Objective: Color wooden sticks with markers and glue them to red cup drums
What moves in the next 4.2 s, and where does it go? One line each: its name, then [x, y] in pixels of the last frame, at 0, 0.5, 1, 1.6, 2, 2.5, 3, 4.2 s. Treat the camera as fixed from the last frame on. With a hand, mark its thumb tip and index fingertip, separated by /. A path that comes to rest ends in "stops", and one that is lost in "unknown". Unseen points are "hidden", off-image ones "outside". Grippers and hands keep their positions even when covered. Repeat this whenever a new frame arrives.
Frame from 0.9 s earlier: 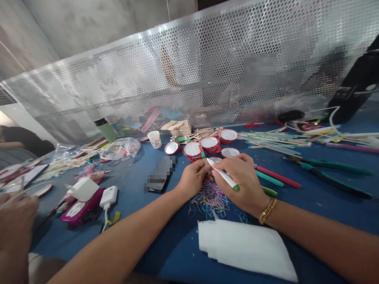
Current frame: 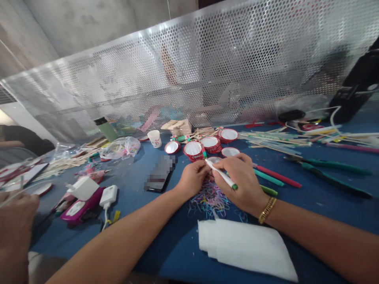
right hand: [216, 171]/[214, 171] [217, 171]/[216, 170] [217, 171]/[214, 170] [216, 170]/[214, 169] [220, 169]/[214, 167] [220, 170]/[211, 165] [220, 170]/[217, 164] [220, 171]/[216, 170]

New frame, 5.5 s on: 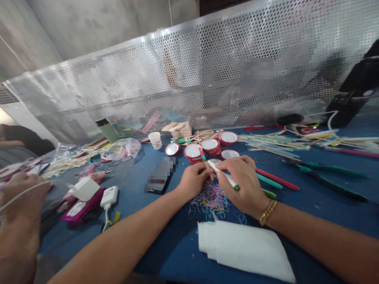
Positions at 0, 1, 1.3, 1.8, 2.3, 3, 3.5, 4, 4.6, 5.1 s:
right hand: [219, 172]/[217, 172] [219, 173]/[217, 172] [218, 173]/[215, 172] [219, 172]/[216, 171] [218, 173]/[216, 171] [219, 172]/[216, 170] [218, 172]/[216, 171] [219, 171]/[213, 165] stops

